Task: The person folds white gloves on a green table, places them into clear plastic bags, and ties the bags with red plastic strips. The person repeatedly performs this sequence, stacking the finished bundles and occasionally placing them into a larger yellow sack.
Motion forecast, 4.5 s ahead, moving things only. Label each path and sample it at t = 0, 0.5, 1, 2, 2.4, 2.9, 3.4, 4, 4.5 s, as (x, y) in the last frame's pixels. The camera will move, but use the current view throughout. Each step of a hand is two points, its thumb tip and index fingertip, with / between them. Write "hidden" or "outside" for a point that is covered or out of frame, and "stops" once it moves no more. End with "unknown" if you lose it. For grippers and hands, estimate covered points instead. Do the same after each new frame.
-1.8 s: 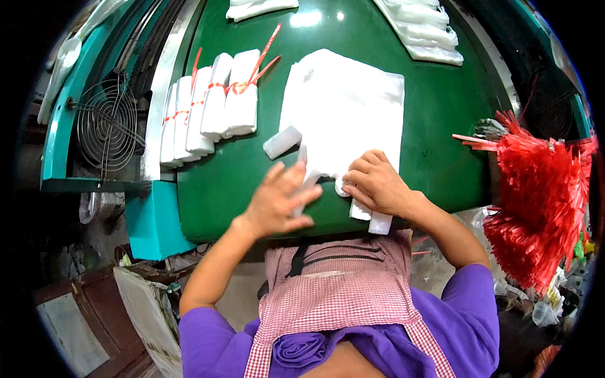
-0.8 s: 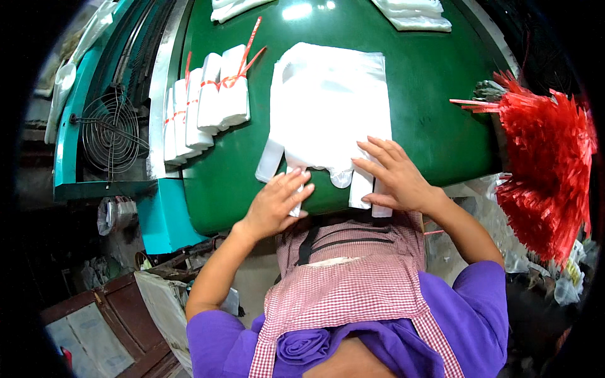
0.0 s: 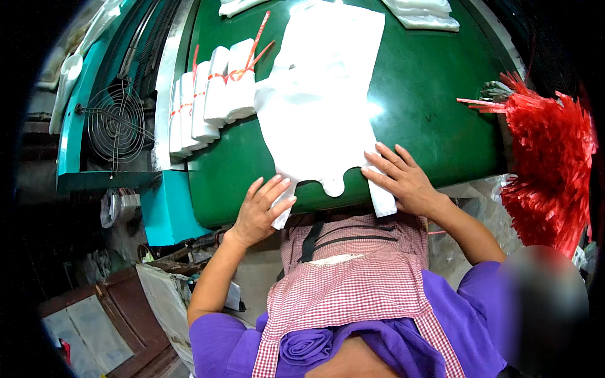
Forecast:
stack of white plastic bags: (319, 137) (316, 132) (314, 124) (312, 120) (317, 141) (328, 161) (316, 176) (326, 182) (288, 179)
red plastic strip: hidden hidden hidden hidden hidden hidden hidden (467, 106) (464, 94)
left hand: (281, 210)/(292, 202) (306, 198)/(311, 175) (314, 160)/(317, 149) (314, 172)/(317, 148) (301, 176)/(309, 166) (302, 168)/(316, 159) (293, 193)/(297, 175) (322, 191)/(319, 171) (277, 173)/(293, 169)
right hand: (387, 191)/(366, 171) (390, 187)/(371, 182) (361, 165)/(348, 154) (331, 173)/(324, 145) (363, 137)/(351, 120) (365, 174)/(344, 170) (345, 183)/(349, 168) (474, 98)/(472, 96) (409, 105)/(403, 104)

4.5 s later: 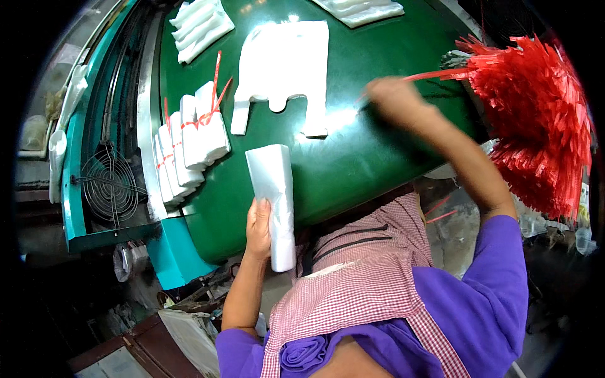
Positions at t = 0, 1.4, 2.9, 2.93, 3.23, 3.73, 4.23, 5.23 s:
stack of white plastic bags: (274, 203) (297, 180) (211, 88) stops
stack of white plastic bags: (284, 66) (284, 66) (298, 109) (299, 114) (310, 119) (293, 131) (288, 131) (277, 124)
red plastic strip: (425, 76) (270, 167) (212, 77) stops
left hand: (261, 201)/(276, 193) (293, 196)/(288, 199) (293, 197)/(290, 166) (300, 212)/(300, 180) (313, 223)/(309, 191) (277, 210)/(283, 204) (304, 199)/(312, 181) (280, 164)/(285, 150)
right hand: (374, 104)/(368, 103) (283, 182)/(274, 180) (332, 160)/(319, 145) (334, 172)/(322, 153) (401, 192)/(374, 150) (377, 183)/(359, 181) (318, 177)/(315, 169) (339, 134)/(324, 130)

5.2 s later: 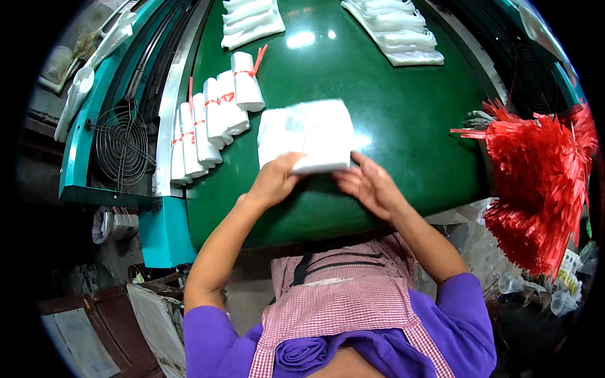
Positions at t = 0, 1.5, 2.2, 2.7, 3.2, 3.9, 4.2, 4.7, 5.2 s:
stack of white plastic bags: (306, 137) (335, 196) (285, 178) (323, 197) (325, 196) (291, 190) (272, 74) (262, 65) (262, 65)
stack of white plastic bags: hidden hidden hidden hidden hidden (411, 55) (411, 55) (411, 55) (367, 88)
red plastic strip: hidden (467, 136) (309, 197) (309, 169) (311, 177) (276, 178) (272, 70) (267, 63) (267, 63)
row of tied white bag bundles: (205, 125) (205, 125) (205, 125) (205, 125) (205, 125) (205, 125) (202, 123) (206, 88) (206, 88)
left hand: (297, 175)/(305, 163) (322, 199)/(321, 181) (278, 179)/(282, 169) (296, 178)/(298, 179) (305, 198)/(304, 195) (252, 168)/(243, 156) (228, 150)/(186, 157) (218, 126)/(190, 121) (226, 132)/(196, 122)
right hand: (362, 162)/(346, 154) (463, 137)/(462, 138) (345, 246)/(348, 241) (318, 208)/(319, 199) (307, 190)/(301, 188) (309, 182)/(292, 168) (275, 92)/(282, 64) (362, 83)/(362, 70) (371, 140)/(367, 134)

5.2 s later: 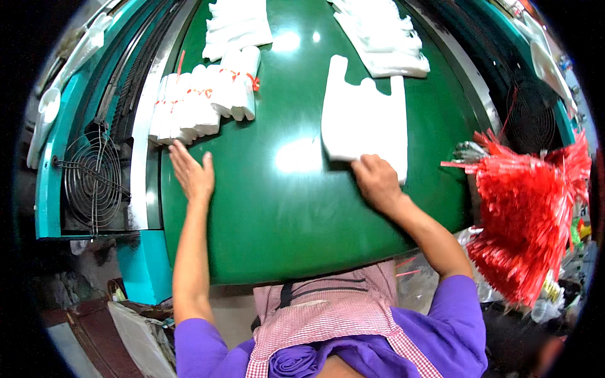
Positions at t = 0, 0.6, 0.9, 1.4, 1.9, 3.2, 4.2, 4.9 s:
stack of white plastic bags: (365, 123) (314, 172) (303, 196) (301, 184) (301, 186) (314, 233) (327, 247) (313, 245)
red plastic strip: hidden hidden hidden hidden hidden hidden (457, 158) (284, 199)
left hand: (206, 154)/(174, 142) (270, 209)/(278, 204) (250, 264)/(240, 236) (293, 213)/(295, 204) (293, 214)/(298, 205) (287, 234)/(296, 225) (313, 249)/(310, 231) (286, 231)/(296, 216)
right hand: (361, 173)/(357, 167) (314, 175)/(312, 140) (355, 275)/(338, 248) (317, 210)/(314, 201) (310, 215)/(304, 185) (352, 231)/(326, 223) (453, 147)/(450, 151) (296, 236)/(292, 240)

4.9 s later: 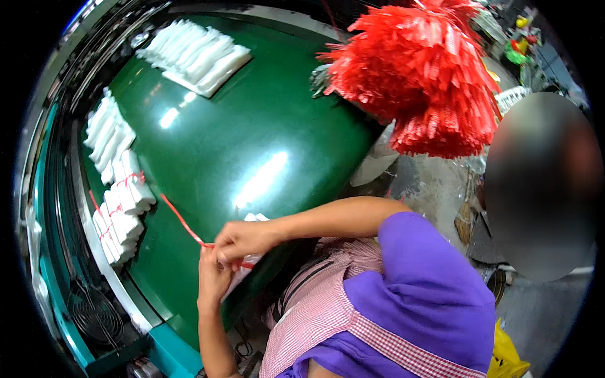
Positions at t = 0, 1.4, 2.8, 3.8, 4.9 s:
stack of white plastic bags: (242, 257) (180, 197) (146, 175) stops
stack of white plastic bags: hidden (201, 79) (232, 115) (215, 231) (209, 223)
red plastic strip: (200, 241) (195, 190) (150, 165) stops
left hand: (232, 261)/(229, 245) (163, 241)/(162, 237) (205, 220)/(190, 208) (235, 295)/(217, 278) (231, 237)/(230, 230)
right hand: (221, 260)/(226, 265) (202, 200)/(180, 177) (249, 129)/(243, 118) (316, 242)/(284, 235) (247, 246)/(226, 226)

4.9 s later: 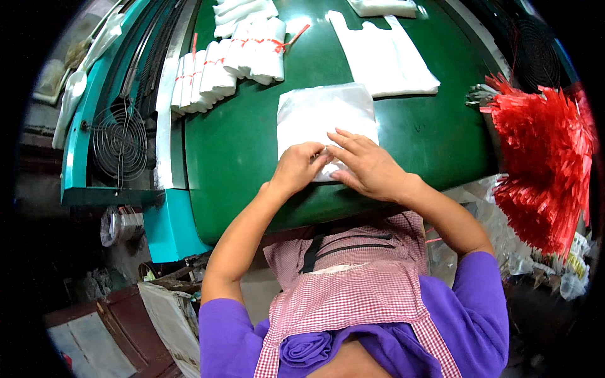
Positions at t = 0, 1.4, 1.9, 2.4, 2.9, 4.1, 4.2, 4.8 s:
stack of white plastic bags: (327, 130) (345, 165) (351, 169) (328, 192) (328, 185) (315, 177) (313, 169) (267, 43)
red plastic strip: hidden hidden hidden (443, 99) (319, 137) (297, 157) (292, 149) (272, 36)
left hand: (325, 157)/(327, 151) (313, 195)/(324, 177) (318, 171)/(322, 153) (311, 195)/(312, 184) (310, 181)/(318, 168) (290, 137)/(283, 141) (284, 127)/(280, 129) (235, 80)/(242, 56)
right hand: (338, 176)/(331, 145) (340, 203)/(343, 177) (358, 129)/(355, 121) (385, 112)/(384, 112) (326, 207)/(326, 204) (339, 192)/(329, 178) (337, 176)/(320, 158) (275, 71)/(280, 44)

